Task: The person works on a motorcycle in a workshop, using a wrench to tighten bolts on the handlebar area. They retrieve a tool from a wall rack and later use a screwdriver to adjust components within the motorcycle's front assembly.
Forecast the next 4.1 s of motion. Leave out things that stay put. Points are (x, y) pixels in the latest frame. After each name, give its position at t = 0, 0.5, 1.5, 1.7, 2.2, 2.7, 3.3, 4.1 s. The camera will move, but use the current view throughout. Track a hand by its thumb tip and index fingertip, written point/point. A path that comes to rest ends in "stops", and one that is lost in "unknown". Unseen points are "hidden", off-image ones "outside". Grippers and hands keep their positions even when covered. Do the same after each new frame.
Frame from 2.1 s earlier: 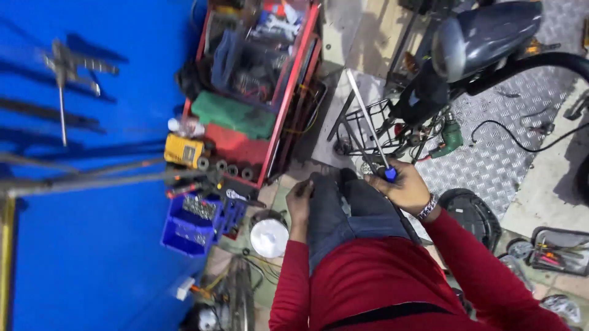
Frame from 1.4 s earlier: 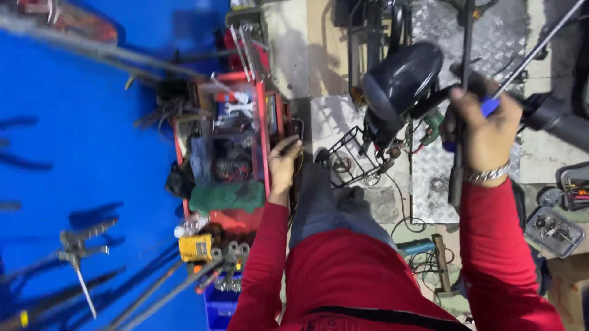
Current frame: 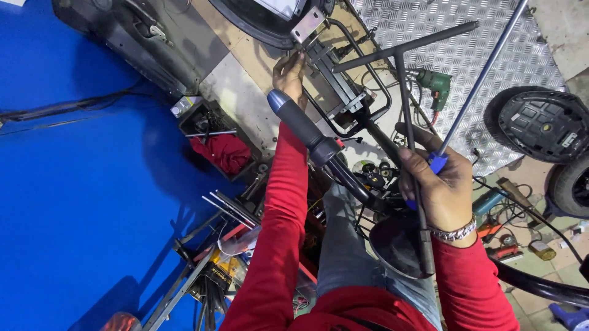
black T-handle socket wrench: (409, 133) (403, 136) (400, 131) (397, 133) (396, 136) (394, 136) (406, 206) outside
long blue-handled screwdriver: (467, 103) (460, 104) (452, 102) (449, 103) (446, 105) (442, 107) (467, 201) outside
small metal bolt: hidden (283, 64) hidden hidden hidden hidden (275, 176) outside
left hand: (301, 57)/(288, 58) (301, 61)/(282, 57) (296, 56)/(295, 58) (301, 67)/(294, 52) (304, 57)/(295, 52) (299, 54)/(294, 56) (280, 172)/(276, 167) outside
right hand: (402, 152)/(404, 130) (397, 154)/(399, 131) (391, 152)/(393, 131) (391, 151)/(391, 133) (390, 155)/(391, 135) (387, 155)/(387, 134) (399, 219)/(398, 208) outside

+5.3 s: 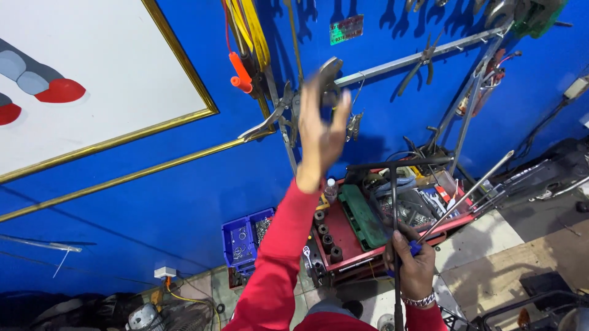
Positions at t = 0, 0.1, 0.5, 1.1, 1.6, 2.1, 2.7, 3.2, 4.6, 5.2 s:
black T-handle socket wrench: (395, 216) (393, 216) (396, 208) (400, 201) (410, 211) (469, 267) (483, 304) (490, 277) (499, 263) (491, 269)
long blue-handled screwdriver: (444, 217) (441, 215) (443, 206) (445, 200) (460, 206) (532, 292) (535, 328) (537, 296) (538, 279) (532, 287)
left hand: (347, 93)/(327, 66) (333, 45)/(311, 13) outside outside (380, 78)/(383, 70) (442, 266)/(443, 265) (440, 274)/(438, 271) (432, 216)/(430, 211) (414, 212)/(429, 215) (428, 211)/(430, 207)
right hand: (395, 233)/(385, 223) (393, 232)/(384, 219) (396, 222)/(388, 212) (401, 215)/(392, 206) (410, 222)/(407, 220) (467, 282)/(463, 274) (483, 312)/(473, 306) (487, 281)/(479, 283) (497, 265)/(489, 269) (491, 271)/(482, 274)

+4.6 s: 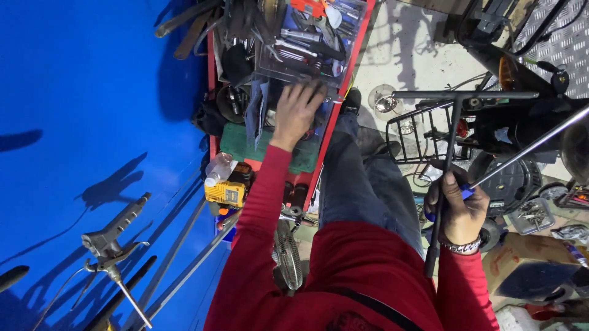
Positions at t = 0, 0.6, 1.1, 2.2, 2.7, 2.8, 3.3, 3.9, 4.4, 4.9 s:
black T-handle socket wrench: (449, 161) (442, 167) (444, 173) (426, 153) (427, 151) (430, 148) (434, 150) (431, 154) (451, 259) outside
long blue-handled screwdriver: (511, 161) (504, 161) (504, 170) (483, 143) (488, 140) (493, 138) (496, 137) (495, 139) (463, 245) outside
folding hex key set: (296, 53) (296, 53) hidden (333, 117) (303, 48) (308, 33) hidden hidden hidden hidden
left hand: (307, 100)/(324, 87) (317, 75)/(314, 63) (323, 72)/(300, 34) (352, 127)/(340, 112) (316, 46)/(310, 43) (317, 47)/(283, 55) (317, 39)/(311, 5) (324, 58)/(321, 23) (385, 187)/(395, 176) (470, 288)/(457, 289)
right hand: (448, 173)/(440, 191) (443, 178)/(436, 188) (444, 185)/(434, 186) (425, 167)/(421, 168) (427, 165)/(423, 173) (429, 164)/(425, 172) (432, 162)/(425, 167) (431, 165)/(422, 169) (448, 267)/(445, 277) outside

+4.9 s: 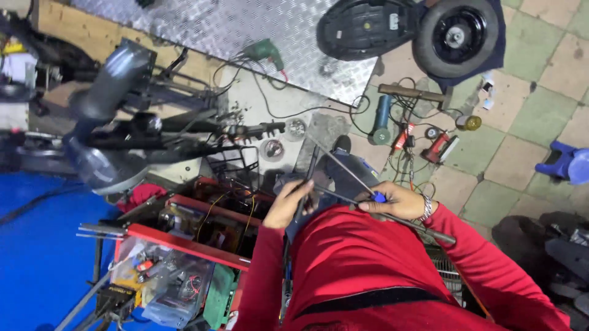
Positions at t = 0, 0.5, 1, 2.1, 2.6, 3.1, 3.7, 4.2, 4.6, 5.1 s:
black T-handle socket wrench: (359, 204) (412, 79) outside outside outside outside outside outside outside outside
long blue-handled screwdriver: (357, 180) (431, 117) outside outside outside outside outside outside outside outside
left hand: (312, 183)/(317, 192) (405, 90)/(400, 79) outside outside outside outside outside outside outside outside
right hand: (355, 205)/(366, 215) (424, 82)/(417, 95) outside outside outside outside outside outside outside outside

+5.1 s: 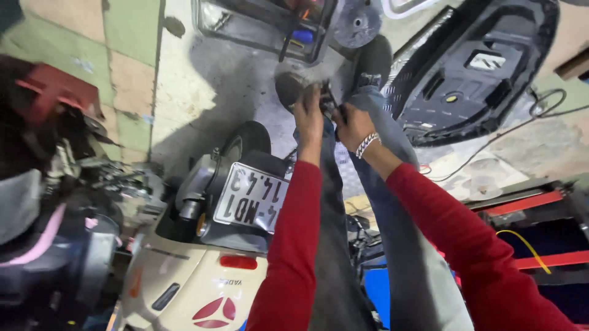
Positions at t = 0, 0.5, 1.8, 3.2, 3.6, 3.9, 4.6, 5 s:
small metal bolt: hidden (328, 123) (364, 275) outside outside outside outside outside
small silver wrench: (332, 104) (347, 150) (382, 327) outside (363, 326) outside outside outside
left hand: (316, 77)/(303, 84) (332, 119)/(332, 114) (377, 278)/(367, 266) outside outside outside outside outside
right hand: (334, 110)/(339, 115) (357, 159)/(346, 175) (384, 328)/(374, 330) outside (351, 329)/outside outside outside outside

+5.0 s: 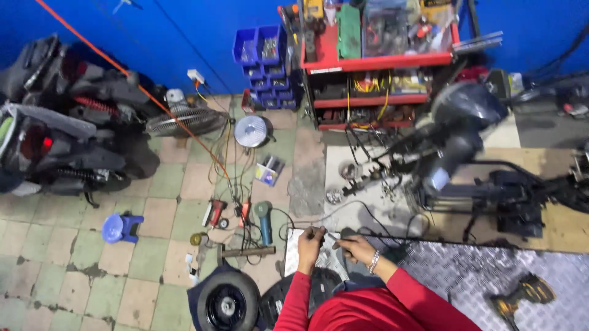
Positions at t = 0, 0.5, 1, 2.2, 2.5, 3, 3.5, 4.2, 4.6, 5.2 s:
small metal bolt: (318, 232) (307, 141) (286, 56) (342, 47) (391, 37) hidden hidden hidden hidden hidden
small silver wrench: (334, 238) (320, 151) (290, 78) (344, 68) (398, 48) (477, 17) (481, 14) (491, 11) (498, 6) (540, 2)
left hand: (323, 228)/(324, 234) (310, 136)/(308, 143) (289, 55)/(285, 60) (344, 46)/(347, 47) (390, 36)/(389, 41) (427, 32)/(417, 34) (430, 49)/(413, 40) (420, 50)/(401, 46) (425, 40)/(423, 46) (418, 39)/(422, 42)
right hand: (338, 243)/(336, 247) (323, 156)/(322, 163) (286, 90)/(287, 91) (345, 52)/(341, 56) (393, 44)/(395, 52) (469, 15)/(468, 26) (473, 12)/(478, 23) (480, 14)/(494, 20) (485, 12)/(503, 14) (529, 8)/(544, 13)

